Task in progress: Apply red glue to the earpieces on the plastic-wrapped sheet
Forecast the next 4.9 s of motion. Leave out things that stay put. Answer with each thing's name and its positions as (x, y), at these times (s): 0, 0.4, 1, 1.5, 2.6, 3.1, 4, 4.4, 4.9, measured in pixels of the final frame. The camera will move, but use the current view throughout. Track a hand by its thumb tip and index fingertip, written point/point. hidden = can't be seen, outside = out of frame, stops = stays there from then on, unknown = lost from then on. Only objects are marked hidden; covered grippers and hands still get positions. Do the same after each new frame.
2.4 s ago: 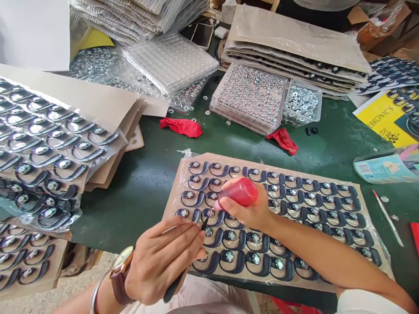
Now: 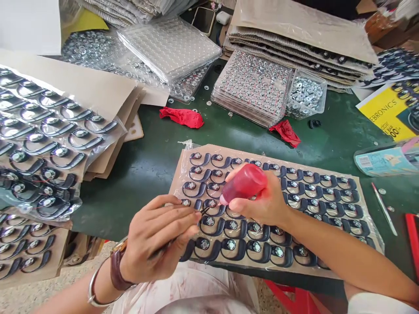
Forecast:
red glue squeeze bottle: (245, 183) (238, 205) (240, 204) (240, 202) (241, 205) (236, 234) (240, 231) (241, 232) (243, 240)
black tweezers: (178, 232) (187, 278) (187, 276) (187, 272) (174, 255) (179, 312) (180, 312) (177, 313) (170, 311)
left hand: (191, 228)/(203, 224) (196, 270)/(204, 253) (197, 268)/(204, 254) (197, 264)/(204, 252) (188, 245)/(200, 247) (192, 308)/(200, 286) (189, 304)/(199, 287) (188, 301)/(199, 286) (187, 295)/(196, 287)
right hand: (224, 204)/(228, 191) (217, 217)/(221, 201) (219, 212)/(226, 205) (219, 208)/(227, 206) (218, 226)/(223, 210) (212, 251)/(218, 232) (216, 238)/(222, 231) (217, 239)/(224, 237) (220, 247)/(225, 243)

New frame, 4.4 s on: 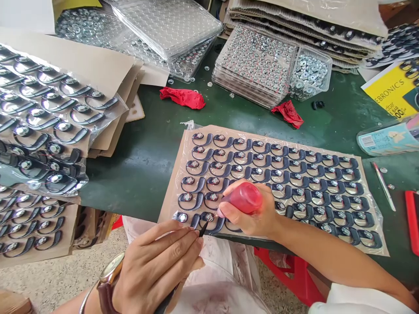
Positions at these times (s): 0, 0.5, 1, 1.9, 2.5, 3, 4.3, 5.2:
red glue squeeze bottle: (244, 199) (246, 204) (240, 208) (277, 207) (274, 206) (275, 209) (279, 200) (314, 199)
black tweezers: (184, 269) (178, 265) (171, 256) (221, 275) (224, 271) (222, 269) (223, 263) (217, 248)
left hand: (194, 260)/(204, 247) (193, 252)/(201, 247) (188, 241)/(199, 240) (234, 264)/(237, 249) (235, 261)/(237, 247) (231, 261)/(235, 248) (232, 259)/(237, 246) (228, 236)/(240, 240)
right hand: (221, 205)/(227, 205) (224, 211)/(228, 209) (216, 220)/(223, 209) (255, 217)/(257, 204) (250, 215)/(255, 205) (251, 218)/(256, 209) (259, 202)/(262, 210) (297, 220)/(284, 196)

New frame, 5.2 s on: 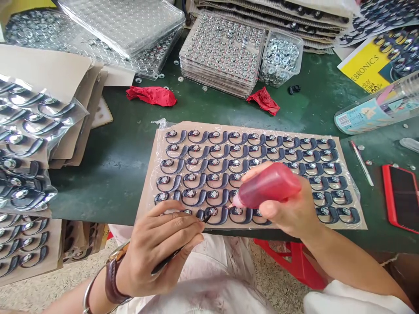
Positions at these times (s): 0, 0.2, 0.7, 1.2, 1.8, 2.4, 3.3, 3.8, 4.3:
red glue squeeze bottle: (267, 186) (258, 172) (240, 177) (241, 175) (240, 171) (244, 173) (305, 123) (267, 88) (258, 100)
black tweezers: (180, 246) (179, 249) (197, 240) (196, 239) (196, 237) (193, 237) (176, 227) (158, 268) outside
crumpled red cloth: (152, 96) (152, 96) (152, 96) (152, 96) (152, 96) (152, 96) (152, 96) (152, 96) (175, 122)
left hand: (194, 232)/(205, 234) (196, 236)/(206, 229) (204, 233)/(210, 221) (204, 232)/(212, 219) (203, 231)/(209, 220) (203, 227)/(209, 218) (196, 216)/(204, 218) unknown
right hand: (249, 209)/(243, 186) (237, 188)/(238, 170) (218, 186)/(224, 182) (220, 181)/(227, 178) (219, 176)/(224, 172) (224, 174)/(231, 180) (275, 134)/(286, 121) (214, 100)/(220, 101) (159, 117)/(161, 117)

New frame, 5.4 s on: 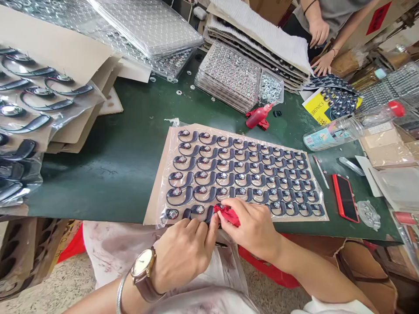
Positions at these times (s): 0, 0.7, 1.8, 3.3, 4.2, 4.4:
red glue squeeze bottle: (259, 116) (259, 116) (267, 104) (241, 115) (246, 113) (244, 113)
black tweezers: hidden hidden (197, 209) (228, 147) stops
crumpled red cloth: (227, 215) (222, 211) (226, 105) stops
left hand: (205, 233)/(217, 217) (202, 233)/(215, 217) (182, 204)/(205, 174) (229, 151)/(233, 142) (229, 147)/(234, 141) (226, 151)/(233, 142)
right hand: (224, 213)/(223, 206) (226, 212)/(224, 209) (254, 113)/(242, 115) (231, 116)/(232, 119) (235, 112)/(235, 121) (234, 113)/(235, 121)

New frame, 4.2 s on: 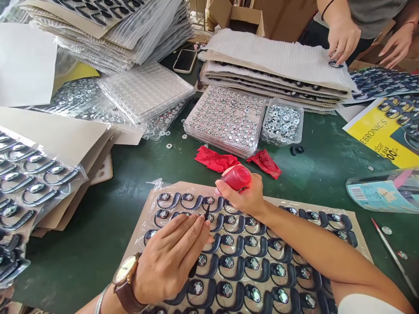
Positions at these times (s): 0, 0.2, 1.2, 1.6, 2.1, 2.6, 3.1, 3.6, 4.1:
red glue squeeze bottle: (235, 179) (234, 178) (231, 183) (234, 185) (228, 202) (233, 199) (231, 196) (233, 196) (228, 201)
black tweezers: (200, 241) (200, 241) (178, 206) (182, 259) (198, 271) (198, 272) (197, 271) (190, 263) (174, 248)
left hand: (198, 245)/(210, 230) (198, 246)/(210, 230) (191, 206)/(197, 204) (189, 251)/(201, 239) (198, 282)/(209, 259) (196, 283)/(209, 258) (194, 283)/(209, 258) (191, 264)/(206, 250) (187, 237)/(198, 235)
right hand: (217, 183)/(222, 187) (216, 183)/(222, 187) (212, 191)/(217, 190) (215, 194)/(223, 197) (211, 214)/(217, 203) (215, 206)/(220, 202) (213, 203)/(218, 202) (216, 201)/(224, 207) (211, 210)/(219, 206)

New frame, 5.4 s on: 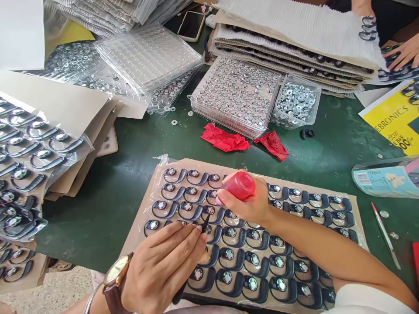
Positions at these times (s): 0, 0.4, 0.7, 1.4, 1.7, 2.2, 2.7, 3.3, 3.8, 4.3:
red glue squeeze bottle: (239, 186) (236, 186) (237, 187) (240, 189) (237, 212) (233, 213) (234, 208) (237, 210) (232, 223) (232, 212)
black tweezers: (193, 256) (191, 255) (189, 249) (173, 236) (184, 289) (186, 289) (184, 287) (182, 284) (167, 257) (180, 286)
left hand: (190, 261)/(206, 242) (190, 253)/(205, 240) (191, 248)/(207, 237) (187, 233)/(197, 230) (183, 292)/(200, 269) (185, 291)/(201, 271) (186, 287)/(200, 270) (183, 280)/(200, 267) (182, 248)/(192, 248) (183, 283)/(197, 268)
right hand: (218, 192)/(224, 191) (216, 193)/(221, 192) (217, 193)/(223, 196) (217, 206)/(223, 197) (214, 225)/(220, 210) (209, 225)/(218, 215) (213, 218)/(220, 212) (214, 219)/(219, 215) (209, 242)/(218, 223) (209, 227)/(217, 214)

